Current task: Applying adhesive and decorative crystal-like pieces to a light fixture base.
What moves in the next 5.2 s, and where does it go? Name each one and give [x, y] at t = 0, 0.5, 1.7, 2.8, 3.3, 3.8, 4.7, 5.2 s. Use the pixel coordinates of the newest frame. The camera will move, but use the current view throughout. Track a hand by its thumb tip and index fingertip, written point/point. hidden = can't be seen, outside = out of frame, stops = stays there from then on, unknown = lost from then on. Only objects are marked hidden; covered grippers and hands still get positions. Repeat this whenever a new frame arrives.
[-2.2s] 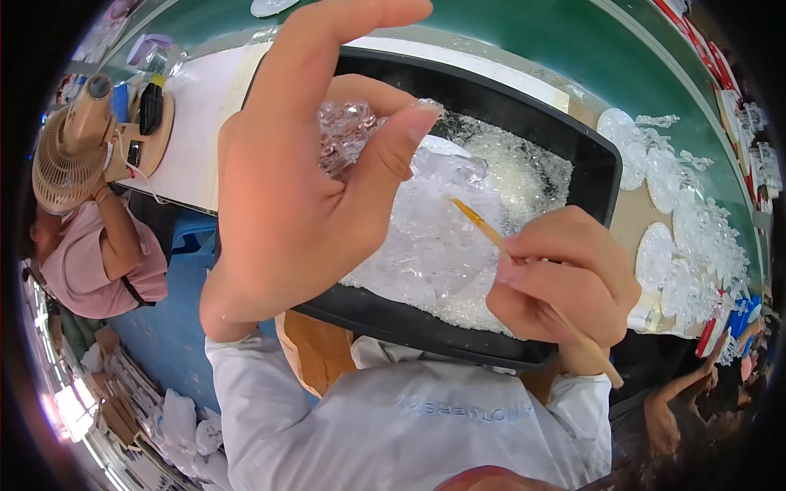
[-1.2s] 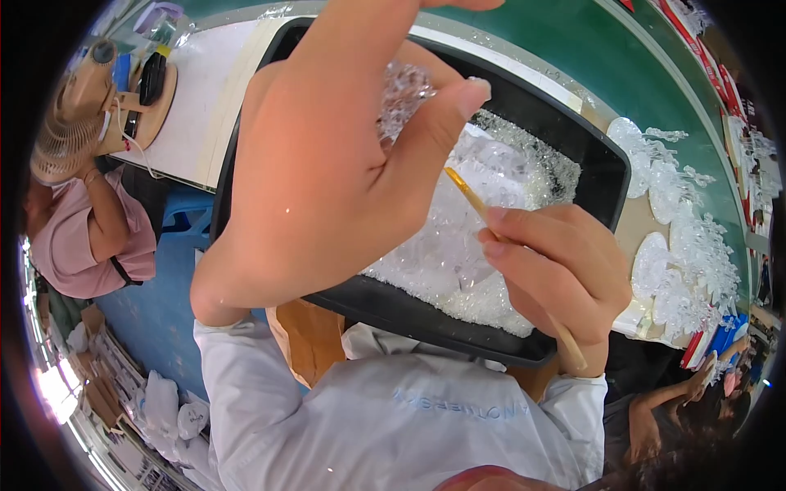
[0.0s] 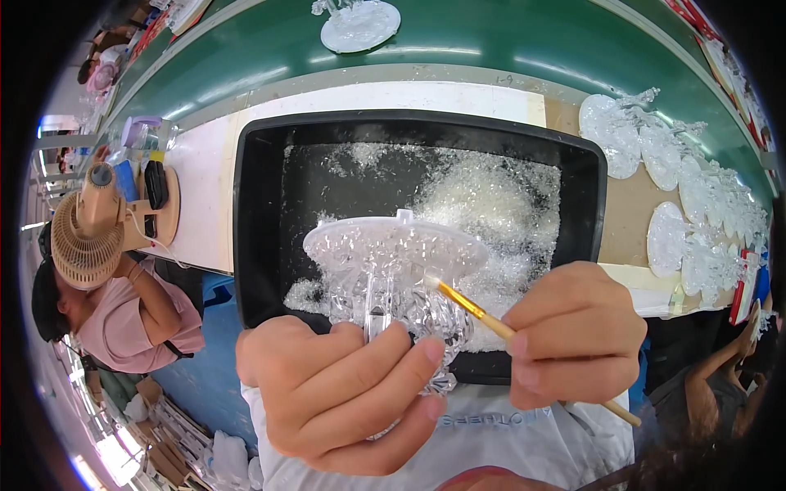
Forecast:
thin wooden paintbrush: [534, 347] [576, 332] [534, 312] [695, 394] hidden hidden [521, 316] [512, 288]
clear cross ornament on round base: [395, 280] [392, 264] [391, 259] [591, 190] outside hidden hidden hidden
clear cross ornament on round base: [360, 25] [360, 25] [360, 25] [360, 25] [360, 25] [652, 43] [352, 179] [440, 232]
left hand: [412, 374]/[426, 389] [353, 244]/[316, 197] [358, 198]/[313, 144] [657, 173]/[667, 131] outside outside [324, 185]/[324, 158] [415, 257]/[413, 188]
right hand: [497, 372]/[523, 371] [540, 342]/[575, 344] [488, 287]/[505, 285] [699, 374]/[690, 346] [680, 316]/[676, 306] [649, 327]/[643, 318] [525, 330]/[524, 325] [543, 301]/[508, 286]

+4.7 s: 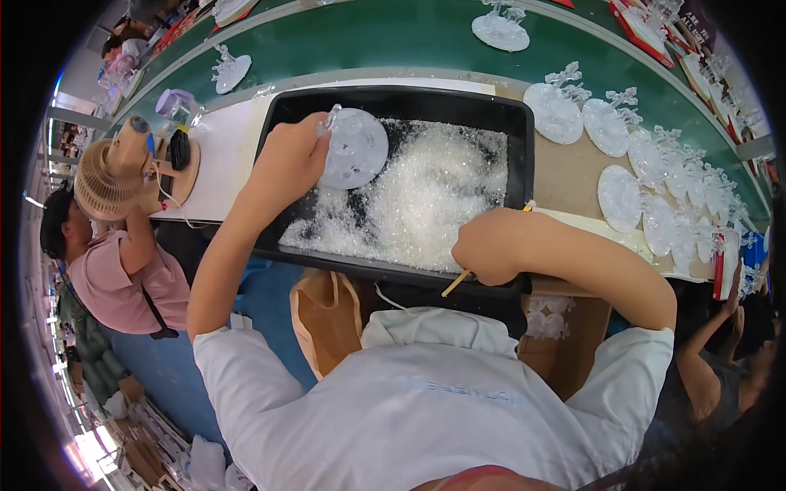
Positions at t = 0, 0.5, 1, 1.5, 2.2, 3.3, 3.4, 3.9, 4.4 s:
thin wooden paintbrush: [485, 255] [471, 220] [442, 164] [471, 177] [460, 131] [477, 175] [477, 184] [472, 168] [573, 165]
clear cross ornament on round base: [348, 146] [416, 174] [435, 189] [456, 193] [443, 162] [373, 147] [372, 161] [357, 145] [445, 104]
pile of white crystal granules: [424, 199] [424, 199] [427, 230] [433, 216] [443, 224] [424, 212] stops
left hand: [329, 134]/[331, 119] [391, 190]/[392, 145] [389, 204]/[398, 169] [383, 241]/[375, 187] [407, 220]/[415, 192] [300, 190]/[318, 112] [221, 195]/[239, 116] [228, 233]/[238, 125] [267, 226]/[270, 135]
right hand: [489, 266]/[489, 267] [498, 227]/[468, 221] [449, 167]/[424, 138] [470, 200]/[456, 157] [441, 161]/[437, 134] [447, 150]/[433, 156] [445, 153]/[431, 159] [431, 141]/[408, 148] [543, 120]/[514, 118]

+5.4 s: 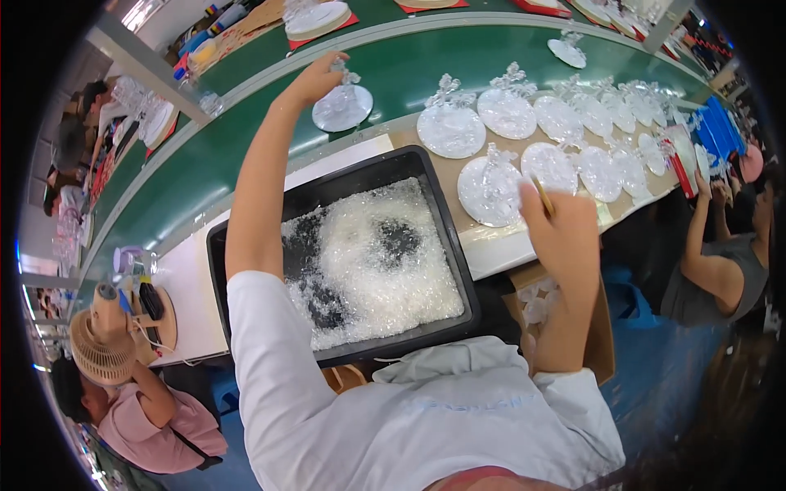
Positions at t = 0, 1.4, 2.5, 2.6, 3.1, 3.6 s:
thin wooden paintbrush: [547, 203] [437, 275] [577, 269] [575, 266] [567, 270] [381, 233]
clear cross ornament on round base: [343, 104] [363, 267] [477, 224] [481, 218] [466, 220] [385, 262]
pile of white crystal granules: [375, 268] [365, 286] [378, 286] [380, 285] [385, 296] [378, 299]
left hand: [332, 76]/[333, 57] [282, 254]/[248, 237] [377, 242]/[393, 200] [400, 239]/[417, 204] [404, 284]/[425, 242] [335, 320]/[317, 272]
right hand: [524, 190]/[535, 211] [402, 228]/[393, 221] [521, 204]/[536, 201] [528, 201]/[545, 197] [503, 200]/[516, 192] [398, 226]/[396, 217]

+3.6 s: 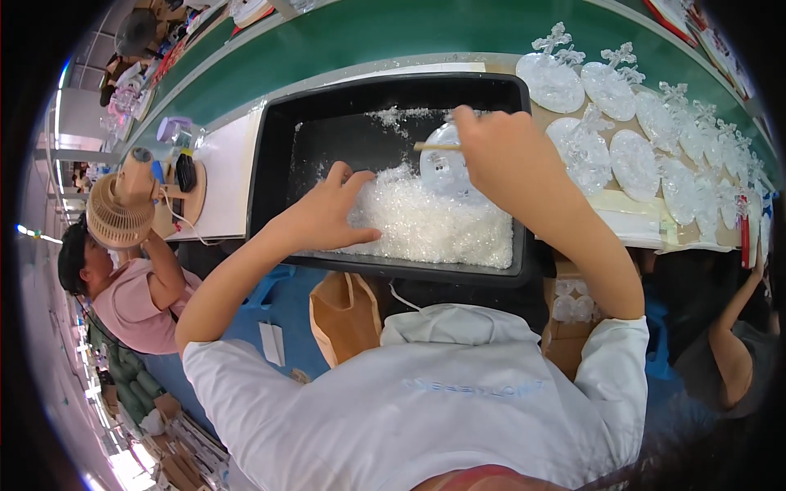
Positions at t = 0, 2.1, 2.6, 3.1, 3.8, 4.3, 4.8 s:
thin wooden paintbrush: [452, 147] [515, 188] [494, 206] [489, 208] [492, 199] [492, 203] [472, 201]
clear cross ornament on round base: [452, 166] [417, 155] [389, 154] [384, 158] [387, 155] [384, 140] [361, 148]
left hand: [370, 229]/[369, 175] [336, 121]/[334, 84] [302, 175]/[322, 146] [264, 185]/[277, 133] [243, 222]/[285, 125] [202, 244]/[223, 138] [201, 235]/[201, 151]
right hand: [472, 147]/[474, 136] [477, 153]/[459, 143] [455, 171]/[440, 168] [447, 177]/[435, 176] [449, 165]/[442, 121] [457, 156]/[444, 115] [440, 157]/[426, 119]

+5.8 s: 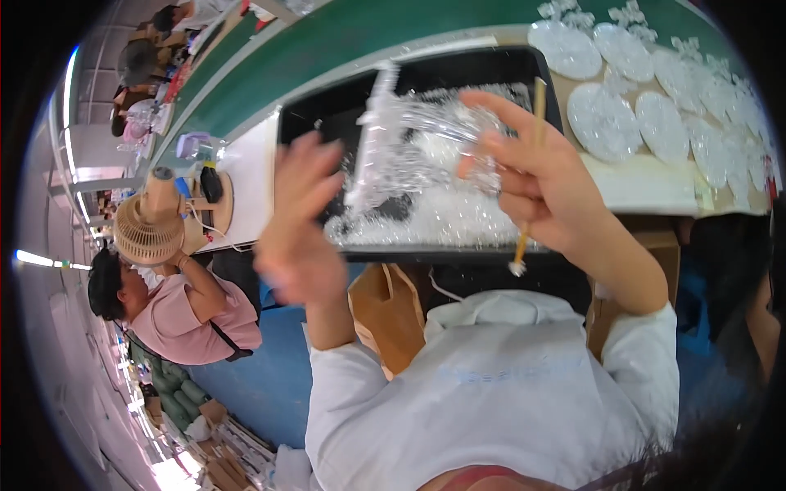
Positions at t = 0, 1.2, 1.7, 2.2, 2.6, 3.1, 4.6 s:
thin wooden paintbrush: [532, 176] [415, 79] [507, 124] [488, 141] [519, 132] [508, 153] [499, 167]
clear cross ornament on round base: [403, 139] [413, 132] [392, 135] [390, 119] [382, 105] [389, 110] [392, 103]
left hand: [288, 285]/[319, 163] [425, 137]/[431, 69] [411, 91]/[347, 82] [405, 96]/[340, 88] [395, 152]/[338, 106] [414, 169]/[360, 137] [384, 172]/[347, 138]
right hand: [488, 132]/[462, 100] [415, 110]/[377, 38] [529, 101]/[508, 84] [475, 142]/[467, 126] [506, 133]/[513, 125] [496, 166]/[497, 146] [483, 187]/[474, 153]

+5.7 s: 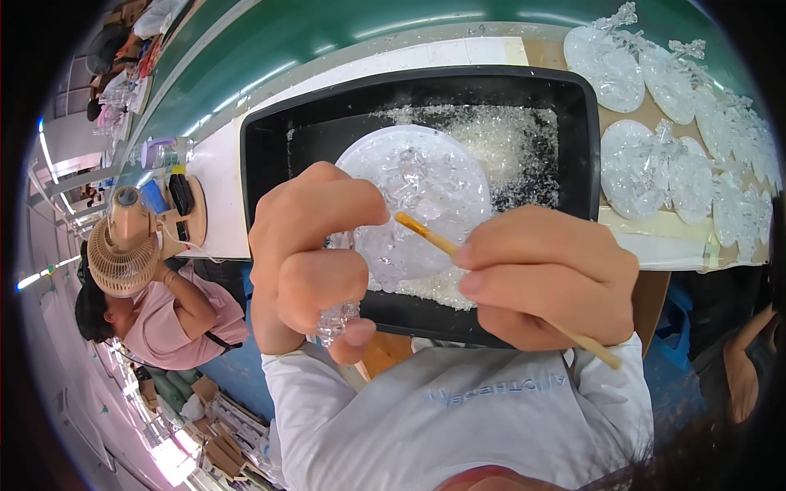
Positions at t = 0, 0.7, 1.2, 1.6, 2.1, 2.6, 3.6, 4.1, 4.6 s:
thin wooden paintbrush: [506, 282] [541, 266] [543, 275] [535, 280] [532, 289] [573, 287] [574, 300] [561, 293] [573, 282]
clear cross ornament on round base: [403, 211] [403, 220] [409, 218] [405, 219] [395, 226] [392, 228] [406, 275] [420, 290] [423, 275]
left hand: [386, 341]/[352, 265] [410, 369]/[348, 273] [404, 325]/[347, 272] [394, 323]/[341, 276] [355, 333]/[317, 298] [339, 335]/[290, 320] [368, 359]/[356, 377] [406, 371]/[398, 375] [407, 367]/[396, 358]
right hand: [489, 273]/[486, 269] [516, 260]/[517, 252] [517, 268]/[516, 263] [513, 268]/[517, 262] [502, 288]/[509, 274] [536, 288]/[550, 276] [550, 332]/[567, 316] [531, 305]/[541, 302] [537, 304]/[558, 300]

